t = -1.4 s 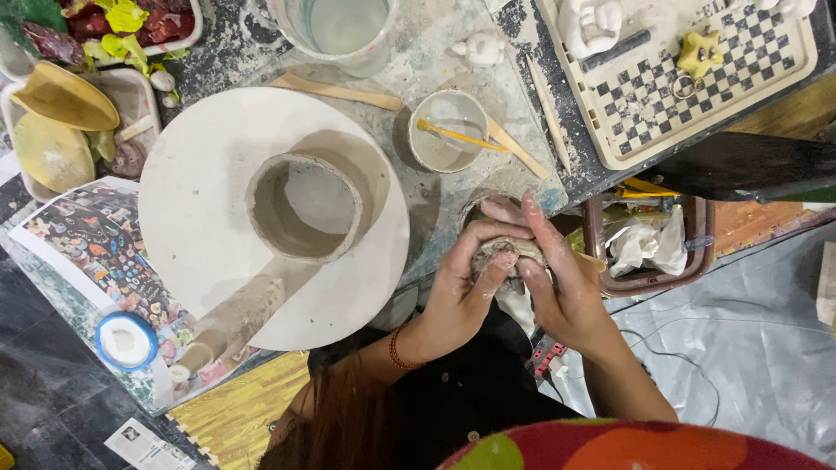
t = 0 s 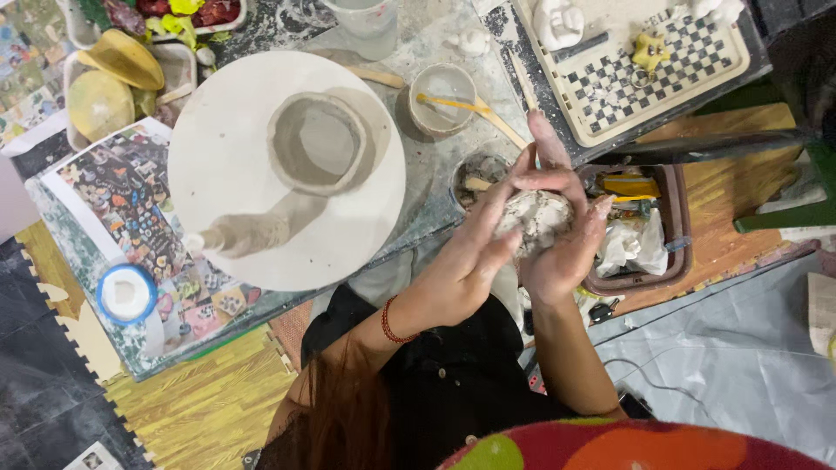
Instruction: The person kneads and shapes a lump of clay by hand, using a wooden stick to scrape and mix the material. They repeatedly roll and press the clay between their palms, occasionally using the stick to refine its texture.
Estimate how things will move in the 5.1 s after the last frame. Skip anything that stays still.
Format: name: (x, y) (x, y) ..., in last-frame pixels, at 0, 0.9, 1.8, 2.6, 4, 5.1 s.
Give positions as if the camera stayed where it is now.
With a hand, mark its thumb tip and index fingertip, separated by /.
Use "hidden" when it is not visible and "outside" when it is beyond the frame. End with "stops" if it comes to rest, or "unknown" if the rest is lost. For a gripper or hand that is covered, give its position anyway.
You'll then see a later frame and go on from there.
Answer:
lump of pale gray clay: (536, 222) (524, 201) (493, 195) (577, 165) (523, 236) (498, 246)
left hand: (513, 239)/(512, 170) (436, 151)/(525, 61) (486, 125)/(501, 199) (478, 128)/(564, 90) (437, 195)/(483, 143) (471, 248)/(529, 150)
right hand: (614, 207)/(518, 193) (630, 130)/(543, 155) (639, 237)/(714, 113) (700, 156)/(590, 186) (547, 260)/(515, 143) (509, 244)/(555, 167)

